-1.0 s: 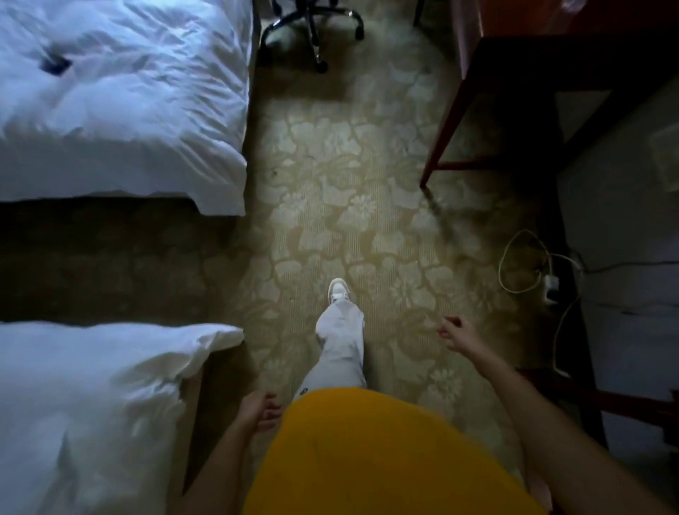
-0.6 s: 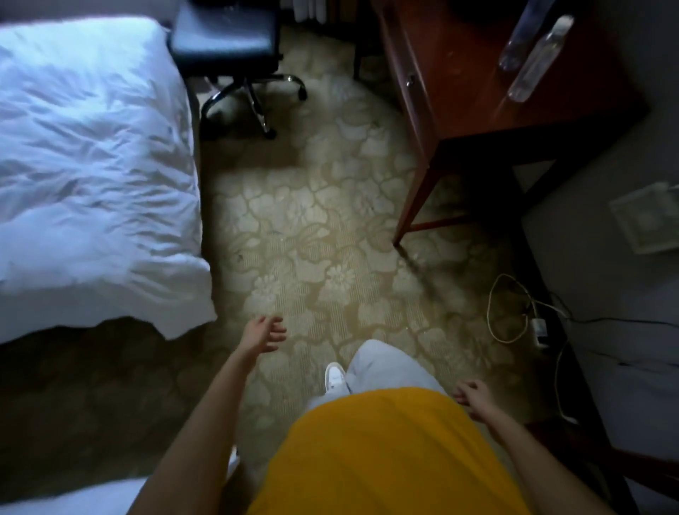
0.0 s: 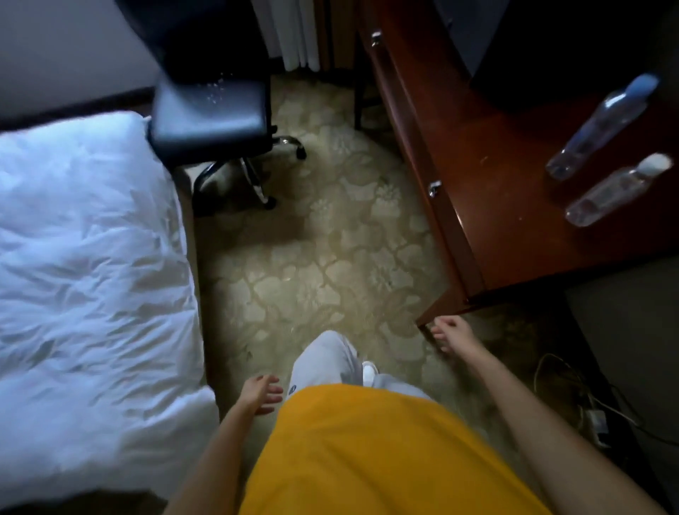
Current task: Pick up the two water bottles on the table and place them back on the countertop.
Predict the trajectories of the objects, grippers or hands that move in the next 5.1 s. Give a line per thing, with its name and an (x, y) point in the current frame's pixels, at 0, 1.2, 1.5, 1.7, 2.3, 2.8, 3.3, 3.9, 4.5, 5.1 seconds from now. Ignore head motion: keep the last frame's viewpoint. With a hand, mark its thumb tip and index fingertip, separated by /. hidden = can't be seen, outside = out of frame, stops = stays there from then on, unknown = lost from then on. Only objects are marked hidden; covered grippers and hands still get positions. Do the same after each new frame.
clear water bottle with blue cap: (599, 127) (592, 140) (593, 146) (593, 149) (551, 305) outside outside outside hidden hidden
clear water bottle with white cap: (615, 191) (607, 204) (607, 210) (602, 233) (481, 385) outside outside outside hidden hidden
left hand: (274, 383)/(272, 390) (579, 149)/(601, 118) (589, 158)/(610, 136) (590, 159)/(616, 139) (543, 309)/(566, 316) outside outside outside unknown
right hand: (437, 321)/(436, 324) (578, 189)/(637, 214) (588, 186)/(628, 214) (586, 205)/(627, 242) (498, 362)/(486, 412) outside outside outside unknown

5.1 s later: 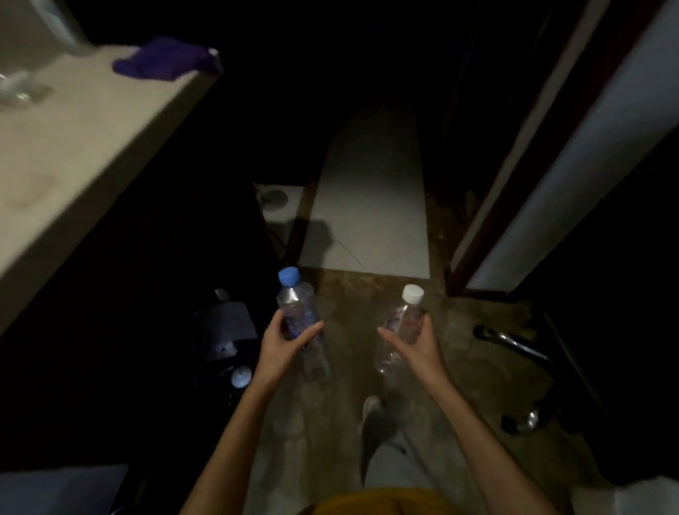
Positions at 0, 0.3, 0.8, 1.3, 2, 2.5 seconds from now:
clear water bottle with blue cap: (302, 324) (230, 176) outside outside outside outside
clear water bottle with white cap: (399, 330) (313, 160) outside (33, 4) (21, 13) (22, 14)
left hand: (319, 328)/(304, 313) (245, 173)/(228, 164) outside outside outside outside
right hand: (379, 332)/(405, 311) (296, 163)/(312, 148) outside (22, 11)/outside (22, 25)/outside (33, 34)/outside

